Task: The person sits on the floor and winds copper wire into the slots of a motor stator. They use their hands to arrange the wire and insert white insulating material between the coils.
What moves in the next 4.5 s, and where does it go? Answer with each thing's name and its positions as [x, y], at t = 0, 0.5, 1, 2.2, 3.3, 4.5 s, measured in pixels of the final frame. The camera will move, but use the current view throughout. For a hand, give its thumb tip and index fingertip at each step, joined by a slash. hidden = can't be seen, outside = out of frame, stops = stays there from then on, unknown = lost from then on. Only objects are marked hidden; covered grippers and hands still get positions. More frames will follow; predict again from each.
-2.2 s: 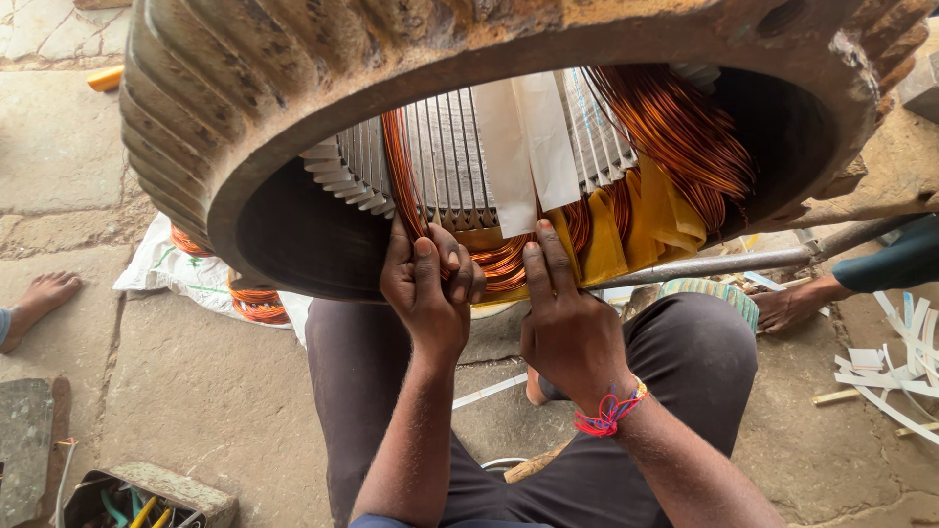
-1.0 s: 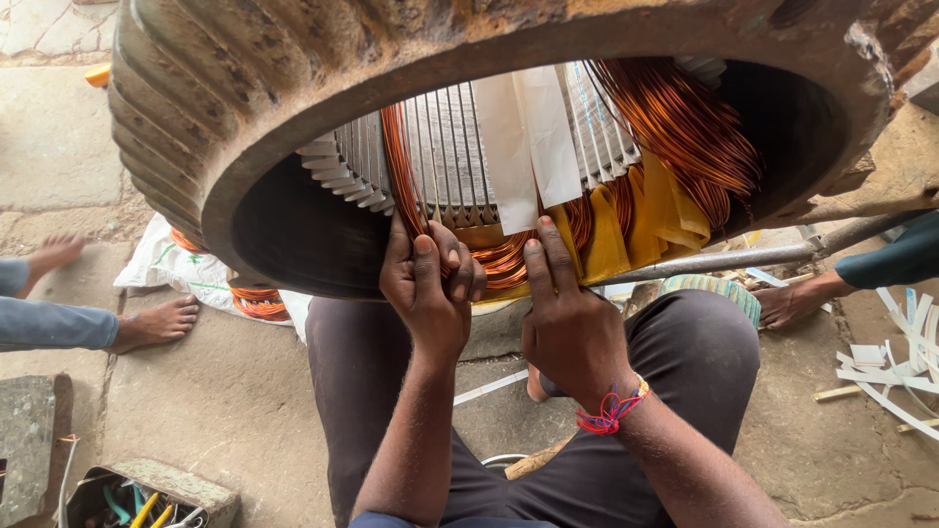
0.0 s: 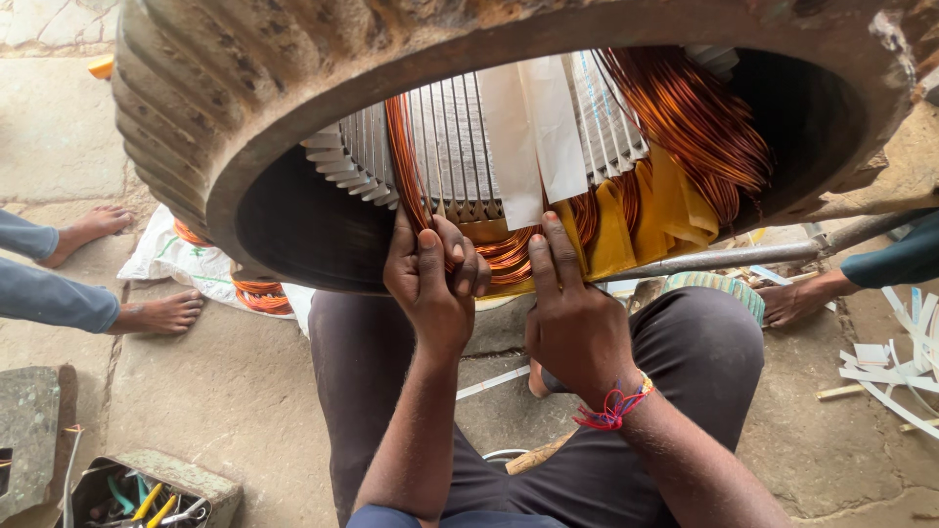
copper wire coil: [408, 179] [408, 180] [408, 181] [408, 179] [409, 178] [426, 170]
left hand: [427, 231]/[420, 182] [426, 232]/[421, 183] [427, 233]/[417, 184] [427, 232]/[415, 182] [427, 230]/[415, 181] [450, 226]/[425, 173]

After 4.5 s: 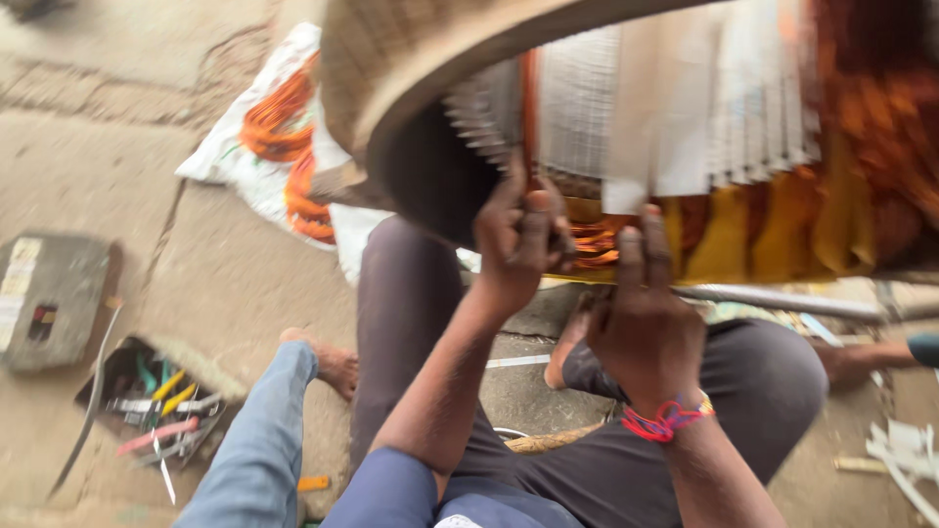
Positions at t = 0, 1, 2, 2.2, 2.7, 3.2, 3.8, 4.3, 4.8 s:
left hand: [542, 195]/[524, 136] [556, 200]/[543, 137] [553, 196]/[555, 145] [552, 195]/[561, 154] [550, 195]/[560, 153] [553, 192]/[563, 157] [553, 192]/[547, 129] stops
right hand: [608, 300]/[632, 230] [623, 298]/[644, 232] [625, 298]/[646, 225] [627, 297]/[648, 224] stops

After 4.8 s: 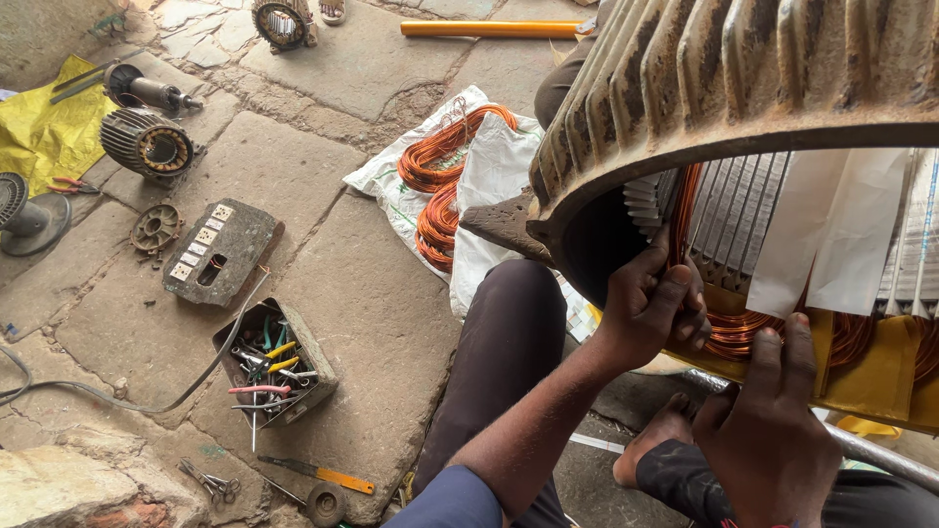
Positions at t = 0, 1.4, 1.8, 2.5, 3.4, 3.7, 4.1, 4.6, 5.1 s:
copper wire coil: [682, 219] [679, 221] [675, 221] [674, 208] [682, 192] [683, 194] [681, 194] [681, 196] [703, 169]
white insulating paper strip: [792, 233] [792, 233] [792, 233] [792, 233] [803, 179] [760, 225] [764, 227] [770, 233] [763, 248]
white insulating paper strip: [858, 233] [858, 233] [858, 233] [858, 233] [844, 250] [807, 257] [807, 261] [819, 255] [819, 253]
left hand: [685, 273]/[690, 218] [682, 273]/[686, 216] [678, 269]/[693, 245] [668, 261]/[675, 218] [827, 248]/[895, 197] [800, 248]/[784, 214] [799, 247]/[771, 216] [799, 262]/[825, 191] [750, 244]/[766, 201]
right hand: [737, 394]/[774, 334] [732, 397]/[771, 336] [721, 394]/[764, 333] [710, 388]/[753, 326] [731, 382]/[775, 324] [727, 386]/[769, 331] [725, 387]/[770, 331] [723, 388]/[763, 334] [731, 391]/[770, 335]

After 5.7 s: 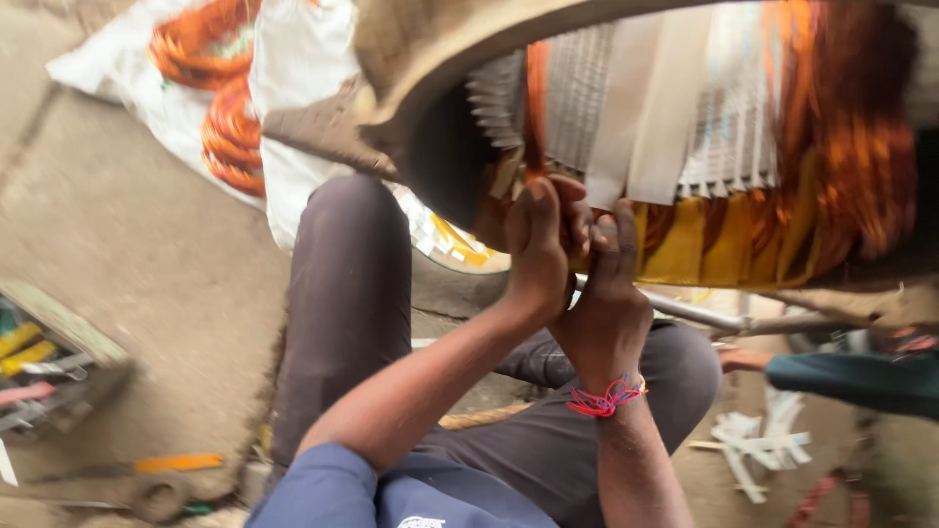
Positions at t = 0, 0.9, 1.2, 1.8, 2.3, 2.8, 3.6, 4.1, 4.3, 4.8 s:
copper wire coil: [537, 132] [520, 146] [511, 121] [508, 146] [499, 151] [500, 157] [499, 152] [497, 137] [502, 120] [504, 121]
left hand: [540, 182]/[578, 200] [536, 184]/[551, 229] [524, 165]/[543, 206] [524, 180]/[543, 222] [518, 190]/[538, 225] [513, 182]/[538, 221] [509, 182]/[539, 215] [508, 172]/[536, 208] stops
right hand: [558, 271]/[606, 213] [525, 283]/[572, 203] [525, 279]/[591, 191] [526, 286]/[588, 201] [524, 286]/[581, 203] [517, 297]/[594, 207] [524, 291]/[603, 203] [523, 291]/[602, 204] [525, 284]/[605, 195] [529, 287]/[605, 194]

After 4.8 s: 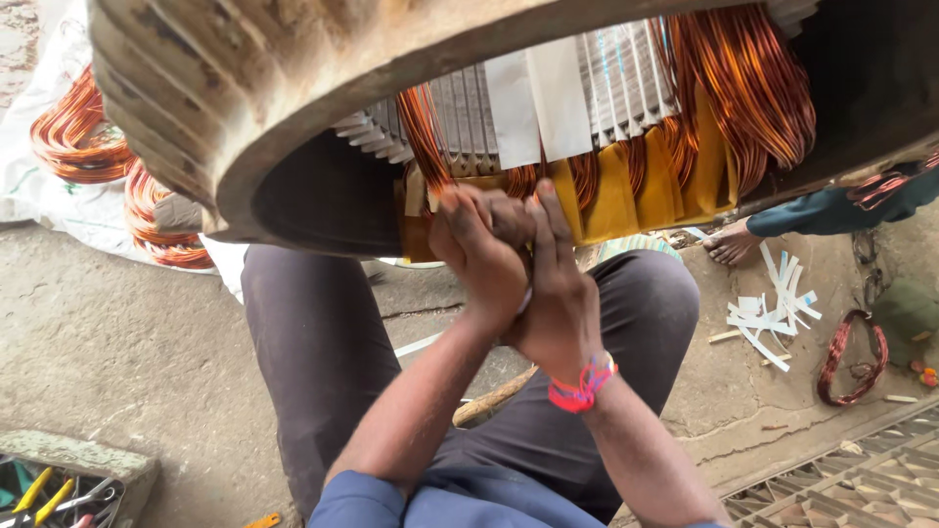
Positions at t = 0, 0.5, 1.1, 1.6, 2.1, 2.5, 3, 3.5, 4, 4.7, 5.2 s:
copper wire coil: [427, 147] [433, 146] [430, 151] [432, 153] [430, 153] [442, 160] [458, 166] [461, 169] [484, 167] [501, 177] [482, 177]
white insulating paper strip: [512, 109] [512, 109] [512, 109] [512, 109] [512, 109] [512, 109] [512, 109] [512, 109] [512, 109] [556, 138] [557, 127]
white insulating paper strip: [560, 100] [560, 100] [560, 100] [560, 100] [560, 100] [560, 100] [543, 91] [538, 99] [550, 101] [571, 134] [587, 105]
left hand: [445, 193]/[480, 222] [452, 194]/[488, 222] [453, 196]/[488, 222] [452, 203]/[488, 225] [454, 198]/[490, 226] [459, 197]/[495, 222] [477, 198]/[506, 218] [480, 196]/[512, 215] [495, 197]/[520, 211] [508, 199]/[534, 215] [495, 194]/[516, 209]
right hand: [486, 299]/[540, 198] [490, 298]/[547, 198] [486, 303]/[552, 200] [488, 305]/[549, 204] [502, 293]/[543, 203] [509, 119]/[568, 38] [524, 189]/[541, 79] [537, 173]/[532, 128] [544, 150]/[555, 127] [566, 125]/[590, 125] [577, 124]/[611, 147]

